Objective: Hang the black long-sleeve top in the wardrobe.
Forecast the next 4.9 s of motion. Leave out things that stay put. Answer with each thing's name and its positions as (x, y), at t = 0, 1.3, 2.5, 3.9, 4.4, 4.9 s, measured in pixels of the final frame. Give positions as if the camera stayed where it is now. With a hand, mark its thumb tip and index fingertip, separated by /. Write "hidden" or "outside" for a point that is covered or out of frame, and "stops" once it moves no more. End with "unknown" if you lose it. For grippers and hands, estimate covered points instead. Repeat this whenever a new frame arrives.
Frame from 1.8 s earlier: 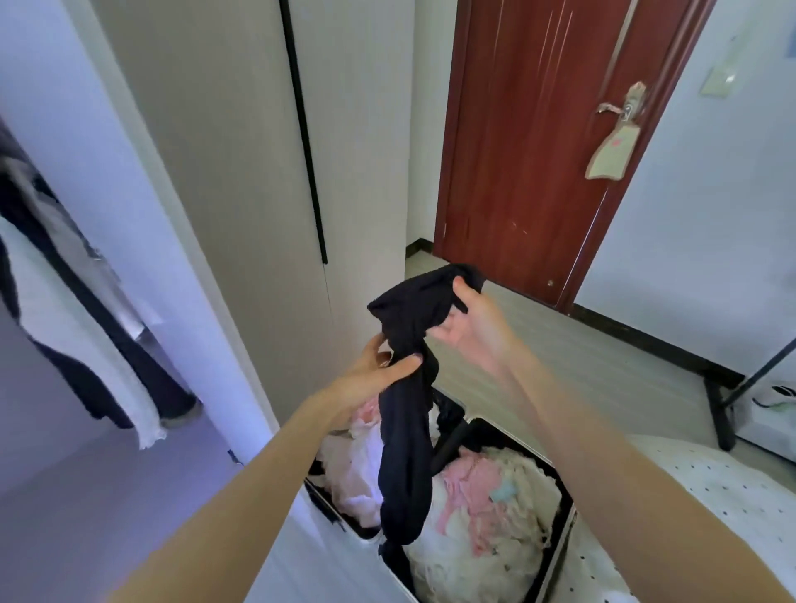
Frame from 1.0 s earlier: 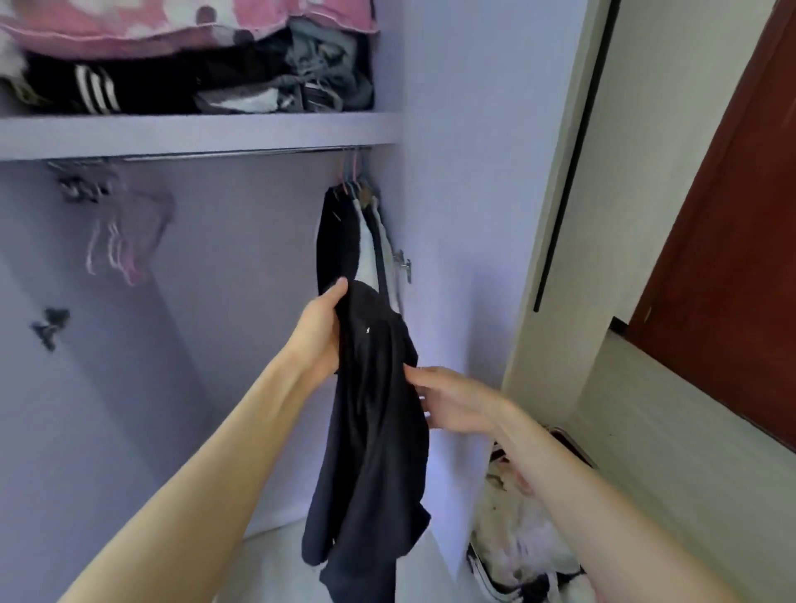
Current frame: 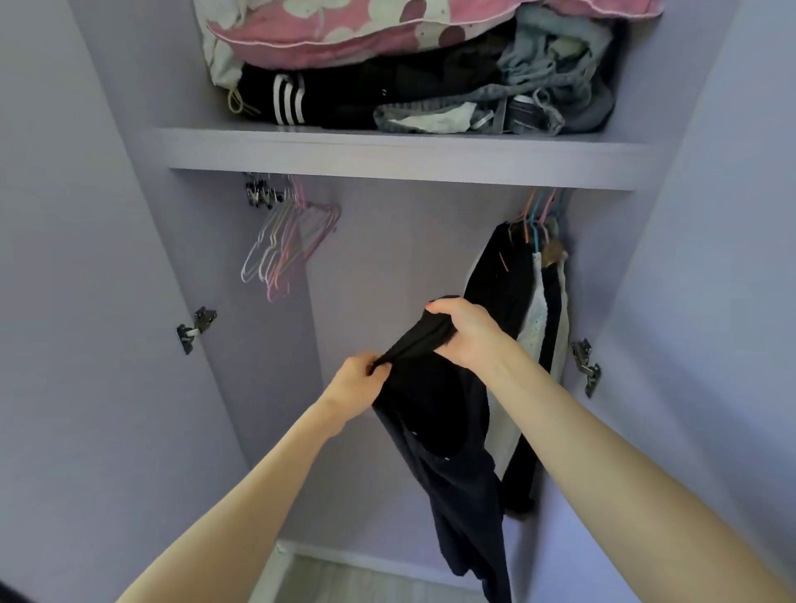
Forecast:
black long-sleeve top: (450, 435) (254, 355) (253, 355) (275, 372) (302, 397) (307, 388)
pink plastic hanger: hidden hidden (318, 235) (372, 281) (399, 324) (388, 340)
left hand: (386, 362)/(395, 368) (239, 297)/(252, 296) (242, 300)/(252, 299) (273, 311)/(279, 310) (290, 313)/(290, 321) (301, 316)/(296, 322)
right hand: (422, 313)/(422, 309) (307, 270)/(308, 277) (294, 240)/(318, 242) (374, 257)/(378, 277) (419, 302)/(411, 323) (398, 310)/(399, 333)

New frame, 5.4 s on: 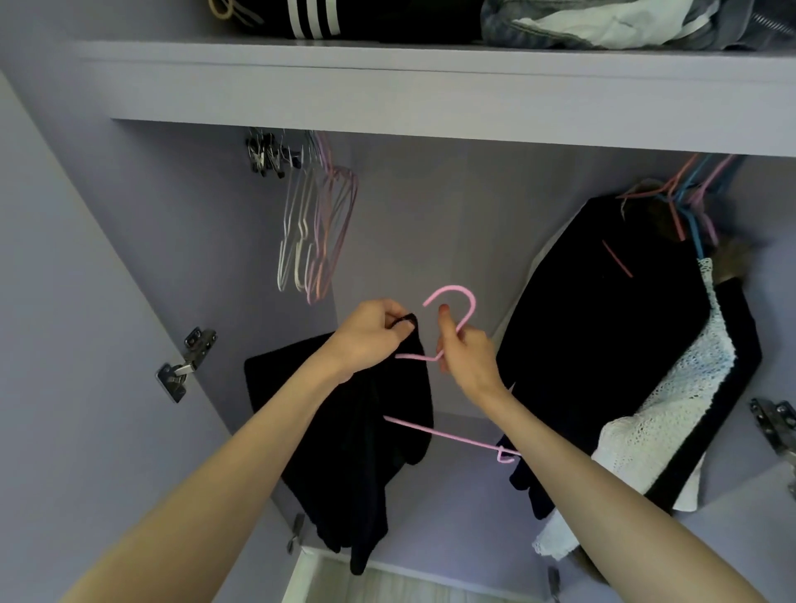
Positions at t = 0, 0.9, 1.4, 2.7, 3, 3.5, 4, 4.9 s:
black long-sleeve top: (345, 441) (348, 448) (361, 448) (403, 438) (420, 447) (430, 431) (445, 419) (456, 433)
pink plastic hanger: (429, 392) (416, 292) (389, 292) (392, 351) (390, 341) (436, 306) (462, 300) (492, 299)
left hand: (409, 319)/(414, 321) (394, 255)/(352, 298) (349, 250)/(319, 301) (384, 313)/(384, 333) (373, 303)/(380, 320) (354, 324)/(353, 326) (352, 309)/(353, 297) (411, 293)/(423, 289)
right hand: (442, 304)/(437, 356) (378, 433)/(380, 406) (433, 412)/(453, 422) (446, 357)/(442, 345) (480, 336)/(470, 306) (515, 307)/(514, 309) (541, 310)/(541, 312) (577, 327)/(578, 328)

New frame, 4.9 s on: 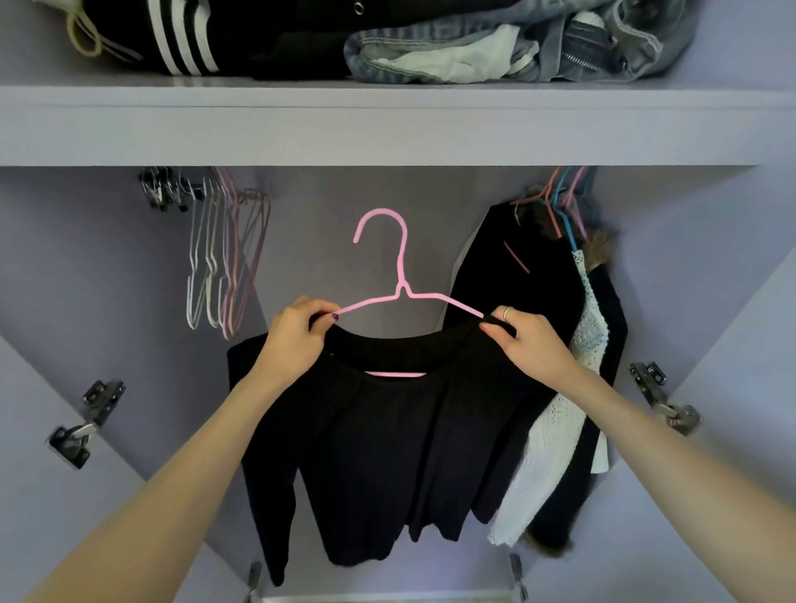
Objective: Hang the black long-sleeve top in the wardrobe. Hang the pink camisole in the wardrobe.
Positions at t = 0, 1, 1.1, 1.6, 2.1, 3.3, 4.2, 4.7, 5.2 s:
black long-sleeve top: (388, 441) (490, 325) (489, 327) (489, 320) stops
pink plastic hanger: (402, 308) (542, 209) stops
left hand: (325, 313)/(338, 308) (382, 219)/(407, 134) (385, 219)/(407, 134) (388, 236)/(406, 143) (499, 495)/(498, 463) outside outside outside outside
right hand: (481, 323)/(485, 325) (561, 240)/(562, 245) (556, 251)/(560, 256) (548, 279)/(560, 272) (570, 513)/(564, 499) outside outside outside outside

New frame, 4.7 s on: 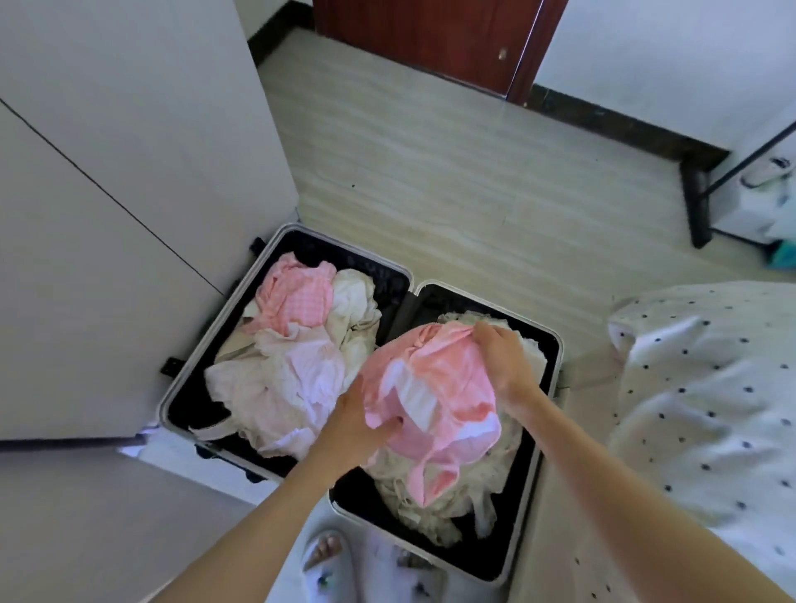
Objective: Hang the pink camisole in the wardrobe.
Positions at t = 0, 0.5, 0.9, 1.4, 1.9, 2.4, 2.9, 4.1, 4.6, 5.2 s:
pink checked camisole: (433, 398) (371, 382) hidden hidden hidden hidden hidden hidden hidden hidden
left hand: (400, 413)/(371, 374) (264, 466)/(283, 496) unknown
right hand: (468, 329)/(476, 344) (479, 215)/(456, 244) unknown

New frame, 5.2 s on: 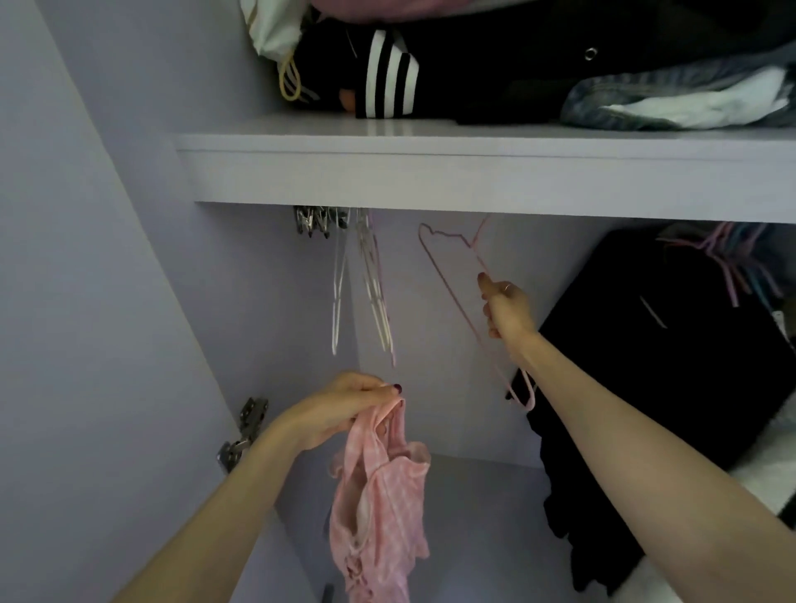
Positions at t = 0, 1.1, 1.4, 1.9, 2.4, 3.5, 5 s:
pink checked camisole: (379, 510) outside (472, 544) (590, 577) (612, 573) (609, 539) (609, 394)
light pink hanger: (479, 305) (595, 516) (585, 516) (658, 442) (678, 439) (703, 420) (691, 298)
left hand: (399, 392)/(395, 409) (477, 486)/(468, 519) (478, 487)/(477, 499) (577, 578)/outside (641, 597)/outside (644, 450)/(643, 452) (588, 265)/(651, 160)
right hand: (481, 277)/(483, 299) (596, 443)/(623, 498) (589, 438)/(601, 472) (685, 370)/(697, 391) (683, 386)/(697, 383) (693, 415)/(672, 395) (709, 295)/(693, 300)

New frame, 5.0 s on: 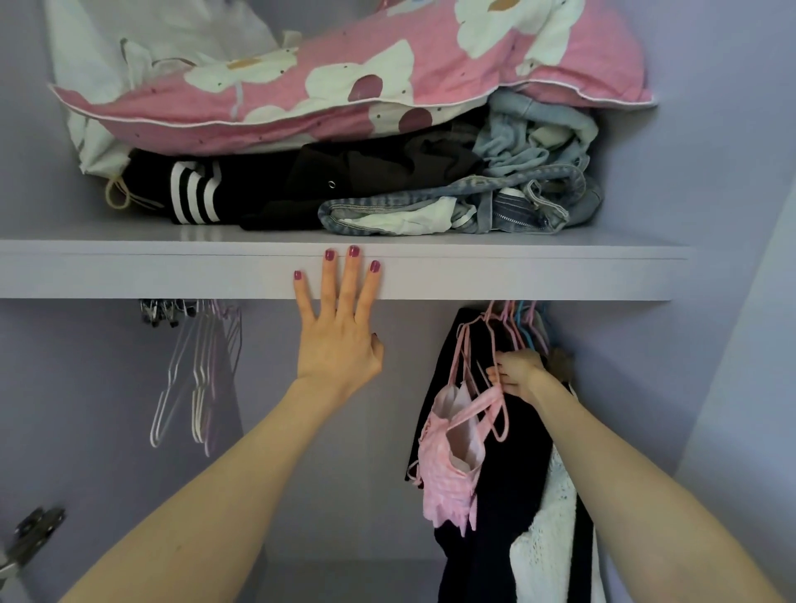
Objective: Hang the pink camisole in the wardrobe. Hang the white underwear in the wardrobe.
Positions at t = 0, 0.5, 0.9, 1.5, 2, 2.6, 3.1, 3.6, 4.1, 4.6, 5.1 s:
pink checked camisole: (451, 458) (447, 474) stops
left hand: (367, 337)/(368, 256) (389, 424)/(399, 365) outside unknown
right hand: (498, 357)/(494, 362) (553, 488)/(544, 489) outside unknown

